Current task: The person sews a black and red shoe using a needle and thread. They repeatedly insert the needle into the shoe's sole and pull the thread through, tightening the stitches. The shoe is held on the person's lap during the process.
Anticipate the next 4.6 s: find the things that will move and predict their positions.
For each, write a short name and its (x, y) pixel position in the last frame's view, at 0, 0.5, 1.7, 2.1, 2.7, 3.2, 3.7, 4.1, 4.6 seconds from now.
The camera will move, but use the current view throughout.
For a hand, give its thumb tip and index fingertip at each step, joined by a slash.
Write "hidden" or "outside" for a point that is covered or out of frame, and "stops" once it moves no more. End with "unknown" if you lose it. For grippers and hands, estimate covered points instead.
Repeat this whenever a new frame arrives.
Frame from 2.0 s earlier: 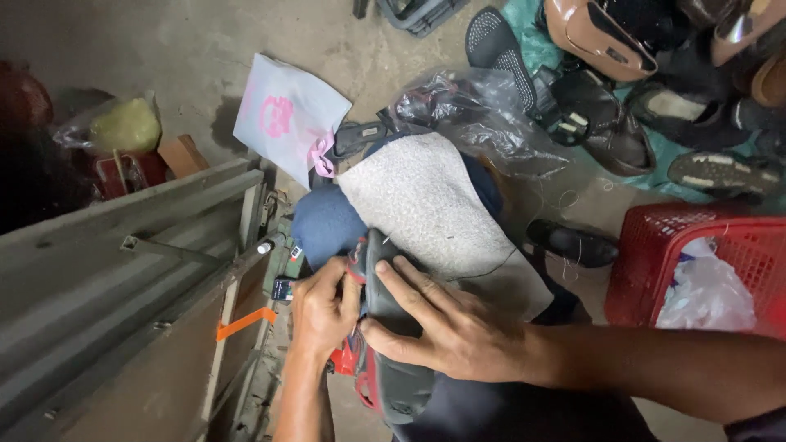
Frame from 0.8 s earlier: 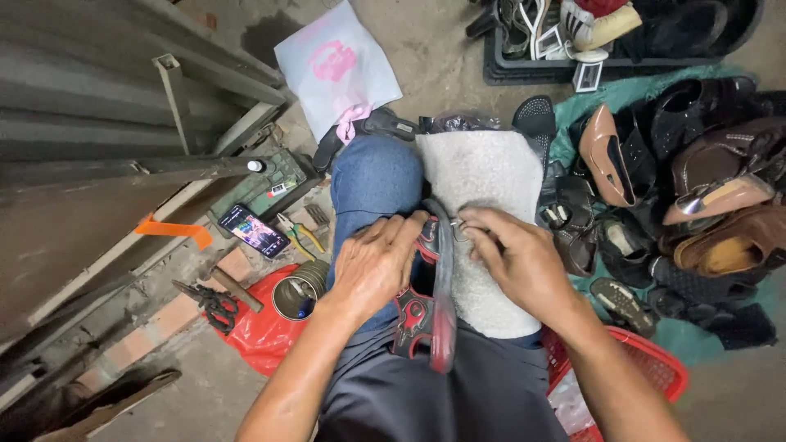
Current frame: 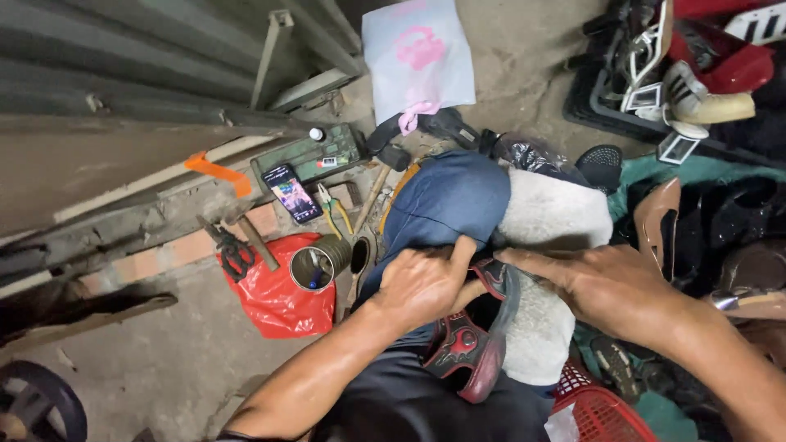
black and red sandal: (479, 327) (480, 325) (478, 314) (471, 331) (470, 327) (475, 324) (472, 336) (493, 327) (500, 318)
sewing awl needle: (464, 268) (463, 270) (404, 284) (410, 282) (412, 282) (446, 285) (435, 301) (464, 310) (484, 268)
black thread: (430, 221) (430, 221) (446, 227) (436, 226) (436, 229) (443, 229) (442, 234) (446, 235) (561, 277)
left hand: (485, 284)/(462, 243) (492, 284)/(464, 252) (445, 306)/(395, 271) (447, 304)/(399, 270) (449, 296)/(437, 261) (462, 294)/(461, 297) (471, 313)/(490, 307) (500, 323)/(523, 297) (475, 267)/(499, 226)
right hand: (591, 281)/(503, 254) (547, 287)/(508, 250) (536, 280)/(546, 239) (450, 278)/(457, 258) (462, 275)/(456, 272) (493, 294)/(500, 284) (480, 312)/(496, 283) (530, 311)/(526, 306) (529, 338)/(529, 313)

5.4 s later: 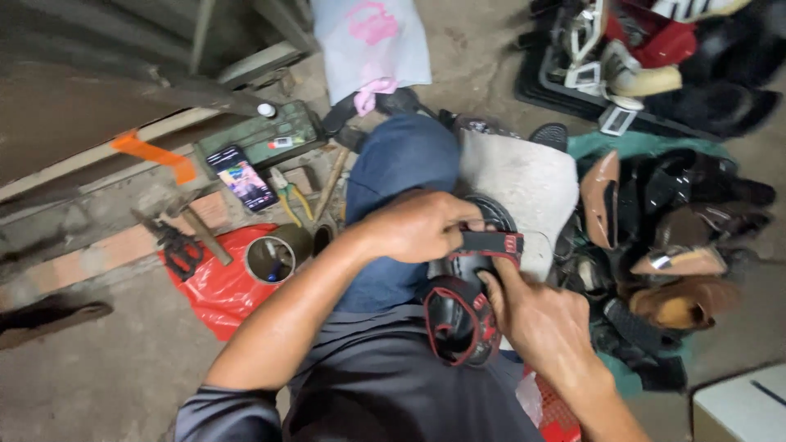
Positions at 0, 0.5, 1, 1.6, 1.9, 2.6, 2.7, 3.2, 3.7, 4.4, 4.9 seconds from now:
sewing awl needle: (462, 228) (456, 265) (407, 279) (136, 275) (230, 269) (428, 258) (422, 259) (371, 262) hidden hidden (433, 264)
black thread: (453, 220) (403, 208) (414, 269) (351, 251) (375, 247) (443, 238) (452, 238) (417, 271) (438, 317) (402, 239) (506, 229)
left hand: (457, 234)/(465, 241) (465, 272)/(475, 257) (439, 292)/(426, 290) (171, 250)/(173, 258) (291, 247)/(299, 242) (405, 258)/(431, 236) (407, 259)/(421, 254) (404, 260)/(408, 250) (344, 313)/(349, 312) (383, 247)/(386, 216) (429, 257)/(432, 241)
right hand: (487, 278)/(497, 266) (481, 285)/(481, 266) (465, 281)/(463, 266) (490, 262)/(488, 226) (502, 269)/(508, 221) (474, 258)/(483, 202) (476, 261)/(487, 204) (458, 301)/(469, 252) (600, 355)/(638, 312) (530, 259)/(514, 265) (566, 227)/(554, 251)

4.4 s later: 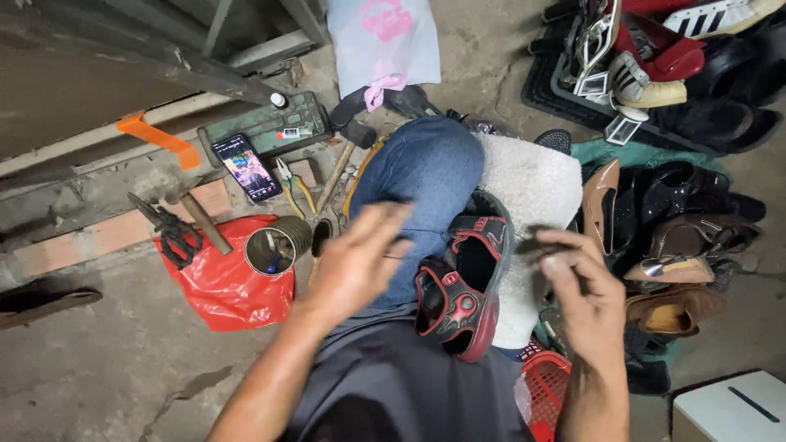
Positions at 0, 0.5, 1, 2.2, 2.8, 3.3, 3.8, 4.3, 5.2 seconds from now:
black and red sandal: (464, 280) (464, 280) (464, 280) (525, 287) (559, 298) (567, 300) (570, 299) (566, 292) (487, 281)
sewing awl needle: hidden (446, 260) (448, 259) (392, 241) (491, 261) (507, 248) (506, 245) (507, 245) (442, 219)
black thread: (430, 233) (532, 228) (547, 235) (458, 223) stops
left hand: (398, 241)/(403, 210) (443, 253)/(446, 237) (444, 264)/(465, 250) (401, 256)/(410, 223) (483, 294)/(505, 264) (492, 262)/(518, 240) (496, 267)/(515, 239) (495, 263)/(520, 239) (435, 233)/(456, 222)
right hand: (547, 259)/(529, 264) (581, 228)/(567, 252) (662, 273)/(656, 303) (496, 336)/(564, 293) (548, 360)/(598, 300) (557, 358)/(605, 298) (558, 357)/(604, 295) (551, 343)/(607, 278) (536, 293)/(526, 256)

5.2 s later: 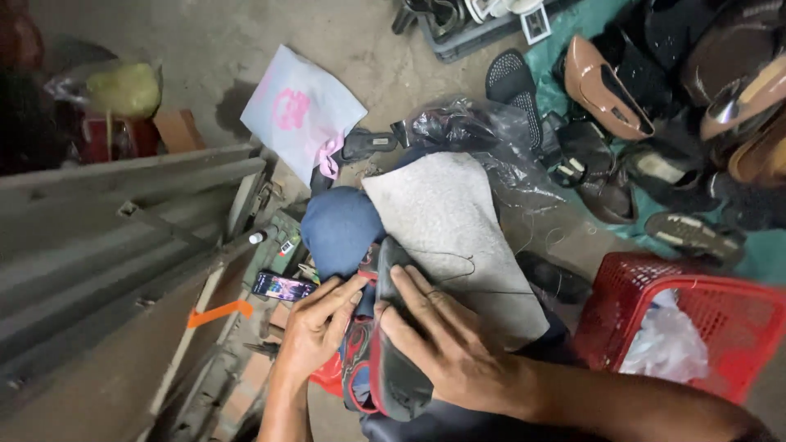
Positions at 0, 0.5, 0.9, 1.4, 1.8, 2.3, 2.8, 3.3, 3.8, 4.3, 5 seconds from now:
black and red sandal: (387, 334) (410, 318) (415, 317) (386, 345) (380, 346) (396, 334) (406, 336) (409, 325) (399, 330) (404, 325) (406, 328)
sewing awl needle: (350, 285) (364, 261) (380, 257) (335, 304) (359, 293) (371, 282) (378, 280) (385, 272) (375, 280) (380, 275) (375, 284)
black thread: (461, 270) (461, 270) (461, 270) (461, 270) (425, 267) (427, 266) (438, 240) (420, 261) (427, 258) (423, 255) (370, 263)
left hand: (352, 301)/(366, 277) (371, 274)/(386, 256) (387, 267)/(398, 252) (350, 311)/(335, 303) (355, 298)/(356, 267) (363, 305)/(360, 258) (387, 295)/(371, 252) (370, 303)/(376, 245) (376, 289)/(367, 250) (374, 290)/(374, 248) (393, 284)/(357, 253)
right hand: (403, 340)/(382, 306) (417, 319)/(409, 294) (417, 321)/(411, 295) (532, 235)/(550, 215) (419, 280)/(415, 270) (469, 284)/(461, 282) (454, 250)/(453, 235) (442, 297)/(436, 293) (418, 277)/(406, 252) (416, 283)/(399, 258) (450, 259)/(377, 260)

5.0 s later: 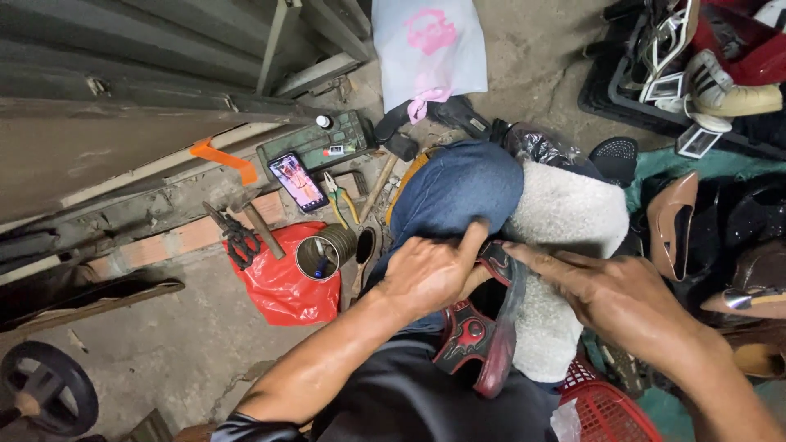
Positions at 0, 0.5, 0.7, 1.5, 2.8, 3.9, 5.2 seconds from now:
sewing awl needle: (474, 260) (447, 271) (404, 285) (413, 274) (439, 262) (434, 285) (475, 268)
black thread: (471, 236) (431, 218) (433, 257) (453, 259) (475, 245) (475, 277) (563, 268)
left hand: (491, 271)/(478, 223) (471, 288)/(423, 237) (422, 296)/(389, 269) (438, 289)/(404, 264) (466, 265)/(475, 264) (472, 295)/(477, 294) (469, 271)/(491, 239)
right hand: (572, 288)/(510, 245) (544, 280)/(506, 244) (538, 282)/(511, 242) (469, 269)/(469, 263) (478, 263)/(476, 259) (482, 300)/(491, 283) (522, 325)/(513, 297)

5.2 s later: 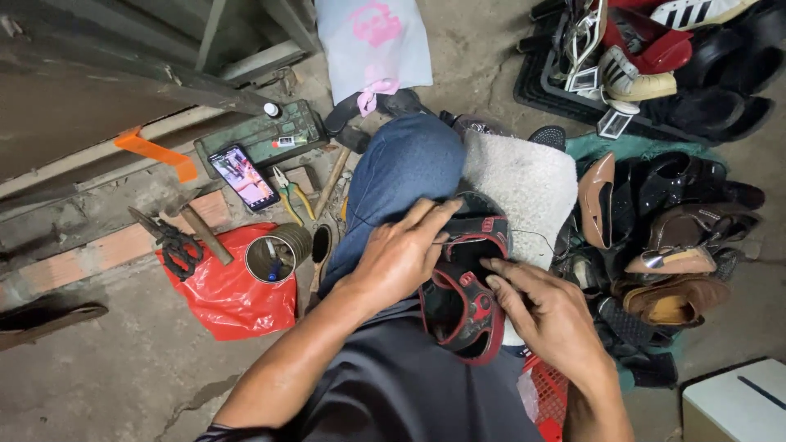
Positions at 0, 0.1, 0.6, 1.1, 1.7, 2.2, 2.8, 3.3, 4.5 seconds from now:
black and red sandal: (467, 280) (469, 279) (468, 280) (463, 285) (459, 282) (459, 282) (453, 281) stops
sewing awl needle: (445, 239) (458, 248) (464, 271) (454, 270) (450, 271) (396, 304) (303, 343) (186, 318) (290, 291)
black thread: (522, 233) (526, 233) (517, 234) (501, 233) (508, 232) (443, 275) (405, 304) (362, 278) (389, 246)
left hand: (439, 243)/(458, 209) (450, 244)/(456, 239) (443, 266)/(469, 231) (444, 266)/(449, 263) (426, 265)/(450, 254) (427, 307)/(441, 302) (343, 351)/(356, 341) (204, 302)/(206, 308) (321, 284)/(324, 284)
right hand: (494, 286)/(482, 262) (498, 288)/(487, 265) (497, 284)/(482, 271) (490, 287)/(475, 273) (493, 278)/(483, 274) (465, 285)/(456, 253) (457, 276)/(455, 258) (472, 275)/(466, 264) (475, 360)/(459, 338)

